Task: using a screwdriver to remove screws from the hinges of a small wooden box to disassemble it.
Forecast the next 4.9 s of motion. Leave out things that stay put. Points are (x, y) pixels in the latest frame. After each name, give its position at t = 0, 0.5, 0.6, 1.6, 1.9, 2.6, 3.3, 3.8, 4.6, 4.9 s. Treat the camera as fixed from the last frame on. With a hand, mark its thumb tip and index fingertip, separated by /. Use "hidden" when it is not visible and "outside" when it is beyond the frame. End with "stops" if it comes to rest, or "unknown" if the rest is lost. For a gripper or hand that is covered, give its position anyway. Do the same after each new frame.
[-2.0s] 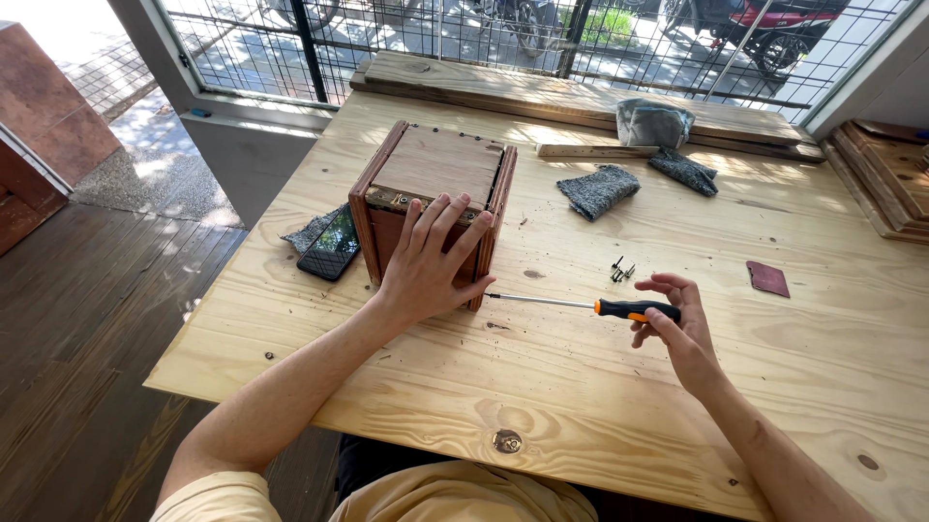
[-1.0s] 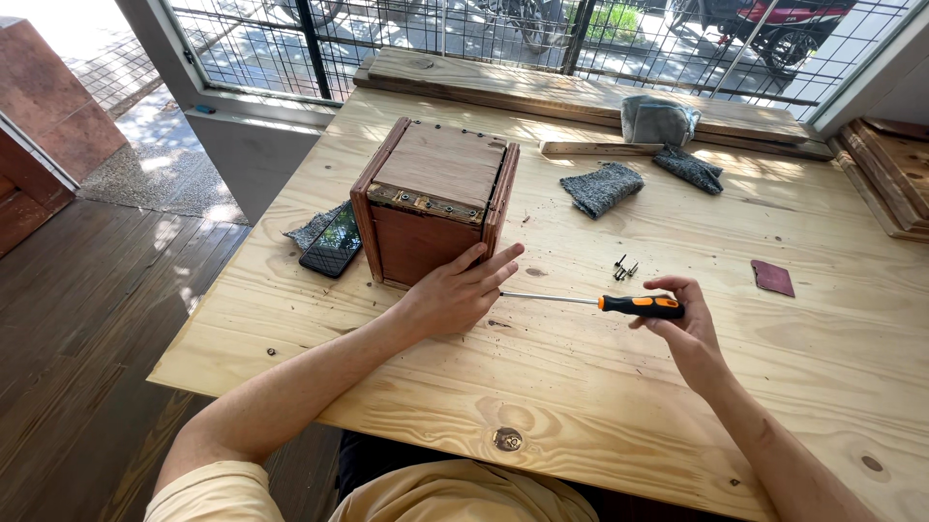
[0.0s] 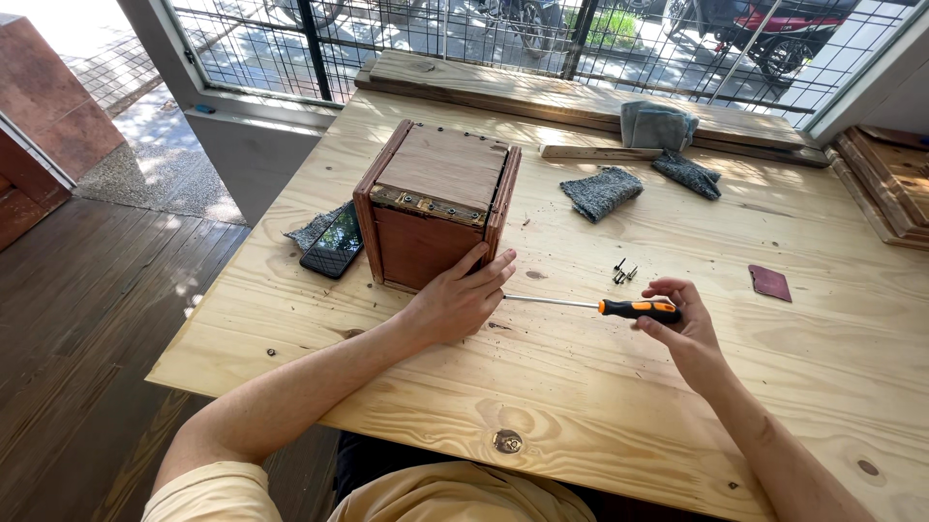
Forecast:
black and orange screwdriver: (607, 307) (607, 313) (607, 306) (610, 309) (610, 309) (609, 318) (597, 325) (597, 327) (623, 304) (605, 304)
left hand: (489, 301)/(490, 293) (489, 301)/(493, 289) (490, 302)/(492, 289) (491, 305)/(492, 293) (488, 305)/(491, 294) (492, 299)/(494, 289) (541, 295)/(544, 297) (607, 266)/(611, 273) (610, 292)/(615, 291) (473, 251)/(480, 229)
right hand: (641, 321)/(654, 286) (650, 303)/(654, 286) (644, 313)/(669, 277) (660, 306)/(659, 282) (658, 307)/(659, 284) (641, 311)/(646, 297) (605, 348)/(611, 323) (607, 352)/(607, 325) (640, 322)/(647, 298) (636, 324)/(639, 303)

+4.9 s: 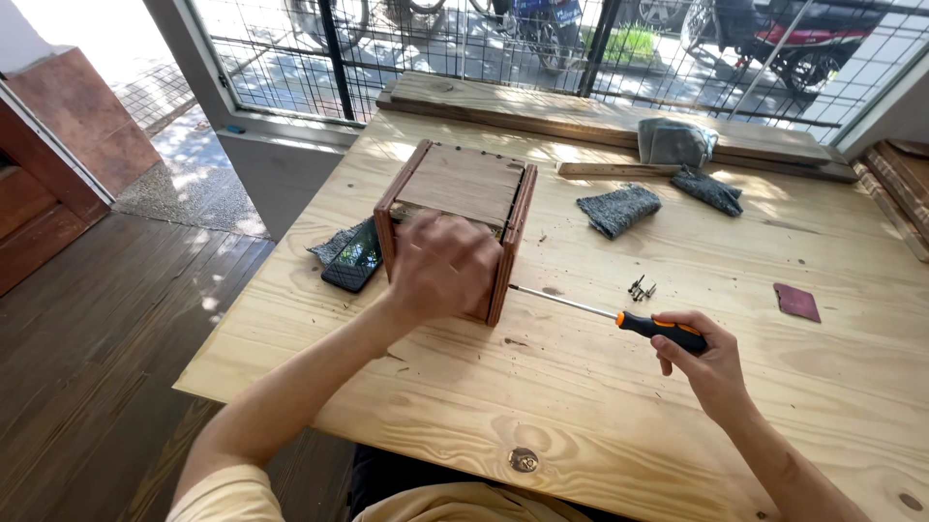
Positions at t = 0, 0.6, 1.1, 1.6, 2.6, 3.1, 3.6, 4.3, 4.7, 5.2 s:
left hand: (492, 265)/(499, 243) (467, 243)/(437, 204) (478, 251)/(446, 215) (485, 261)/(452, 217) (482, 258)/(442, 225) (481, 258)/(441, 225) (480, 262)/(445, 226) (484, 262)/(452, 227) (498, 287)/(483, 228) (497, 285)/(501, 242)
right hand: (657, 340)/(660, 318) (659, 339)/(656, 325) (669, 322)/(652, 340) (669, 337)/(660, 331) (675, 333)/(664, 332) (673, 334)/(663, 332) (659, 338)/(661, 317) (672, 340)/(657, 326) (677, 331)/(667, 315) (680, 338)/(691, 309)

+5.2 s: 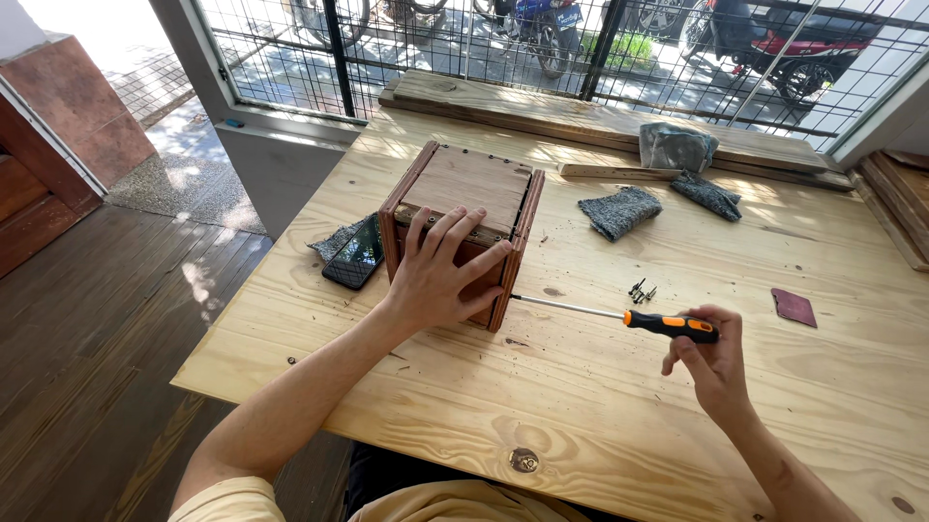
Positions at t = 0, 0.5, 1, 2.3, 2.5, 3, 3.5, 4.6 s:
left hand: (503, 284)/(510, 240) (502, 285)/(516, 244) (502, 285)/(515, 244) (501, 286)/(513, 245) (500, 285)/(513, 245) (501, 285)/(514, 245) (505, 293)/(529, 262) (506, 292)/(529, 263)

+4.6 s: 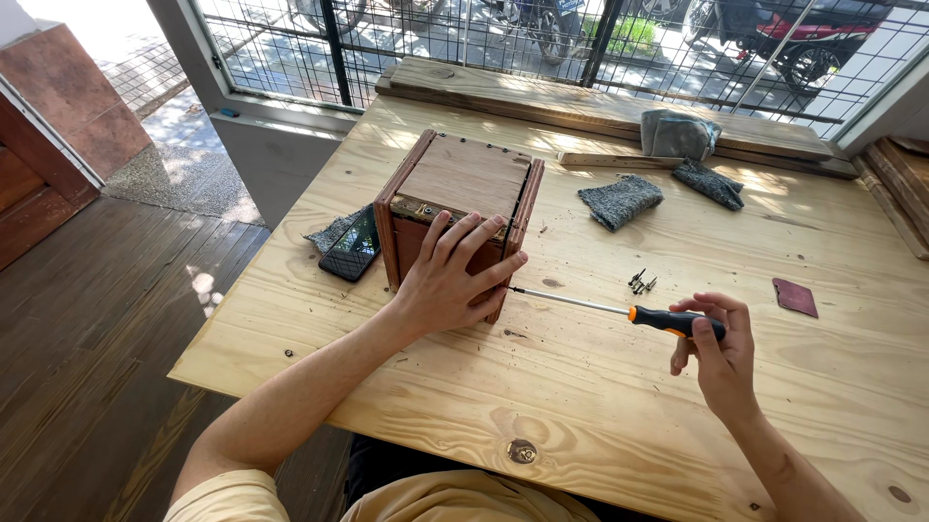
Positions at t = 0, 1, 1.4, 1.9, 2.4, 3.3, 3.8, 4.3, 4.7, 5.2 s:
small reddish wooden box: (460, 220) (459, 219) (459, 219) (458, 218) (457, 219) (457, 219) (457, 219) (465, 231) (426, 285) (469, 237)
black and orange screwdriver: (636, 313) (634, 312) (636, 312) (636, 312) (636, 331) (601, 352) (598, 352) (600, 353) (611, 354) (615, 340)
left hand: (505, 283)/(528, 254) (506, 284)/(528, 255) (505, 284)/(527, 255) (506, 295)/(522, 274) (535, 308)/(537, 307) (628, 273)/(651, 260) (629, 260)/(612, 213) (565, 220)/(532, 174) (493, 357)/(474, 310) (528, 303)/(530, 262)
right hand: (700, 325)/(702, 298) (683, 332)/(703, 304) (693, 327)/(701, 299) (685, 332)/(697, 305) (679, 319)/(678, 310) (633, 366)/(626, 349) (630, 372)/(623, 351) (636, 367)/(626, 348) (643, 367)/(634, 358) (650, 352)/(642, 340)

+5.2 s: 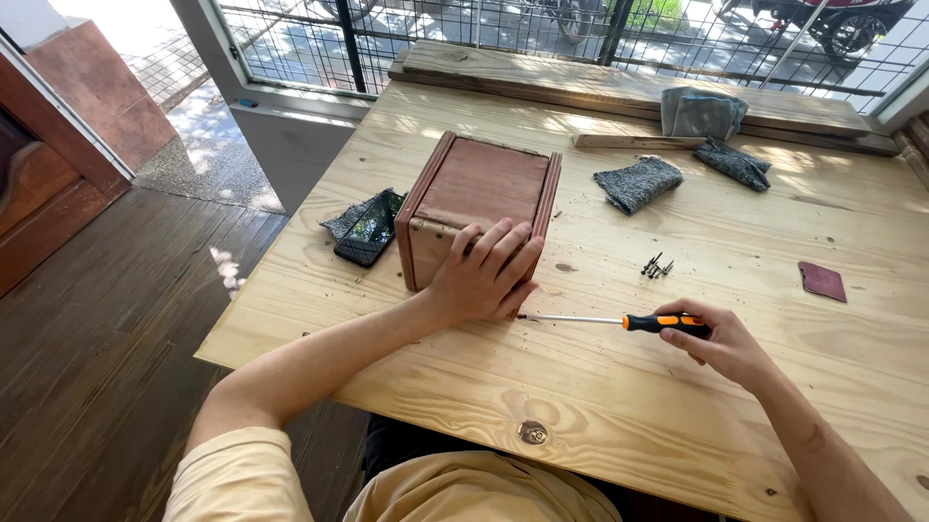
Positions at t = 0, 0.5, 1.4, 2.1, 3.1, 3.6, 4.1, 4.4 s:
black and orange screwdriver: (629, 322) (646, 308) (643, 309) (642, 305) (641, 307) (642, 302) stops
right hand: (663, 334)/(656, 322) (680, 320)/(673, 309) (677, 315)/(675, 306) (698, 301)/(687, 297) (691, 299)/(670, 298) (690, 304)/(681, 298) (693, 305)/(690, 290) (696, 304)/(693, 288)

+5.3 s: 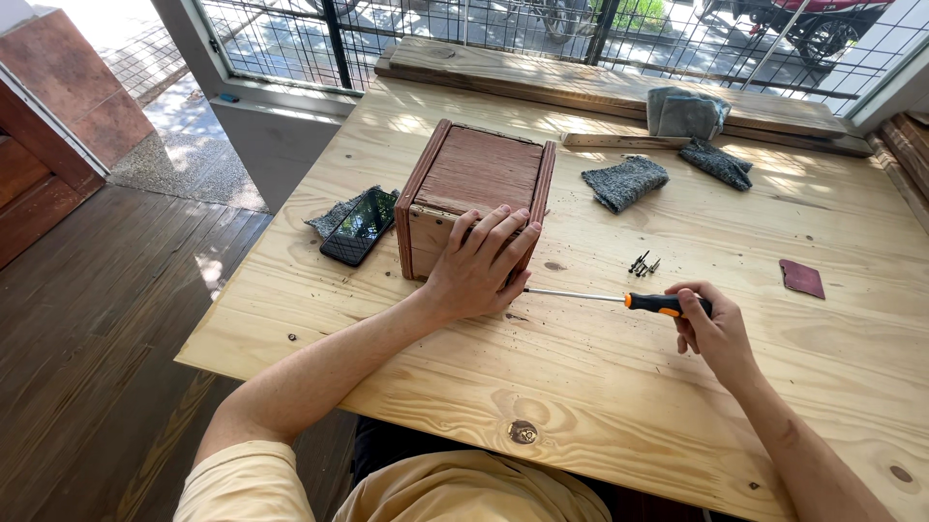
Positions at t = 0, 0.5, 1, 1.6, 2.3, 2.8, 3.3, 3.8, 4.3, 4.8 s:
right hand: (687, 293)/(675, 290) (687, 299)/(685, 285) (687, 296)/(679, 287) (686, 302)/(689, 280) (679, 307)/(686, 281) (690, 303)/(697, 283) (691, 298)/(687, 287) (686, 307)/(693, 281) stops

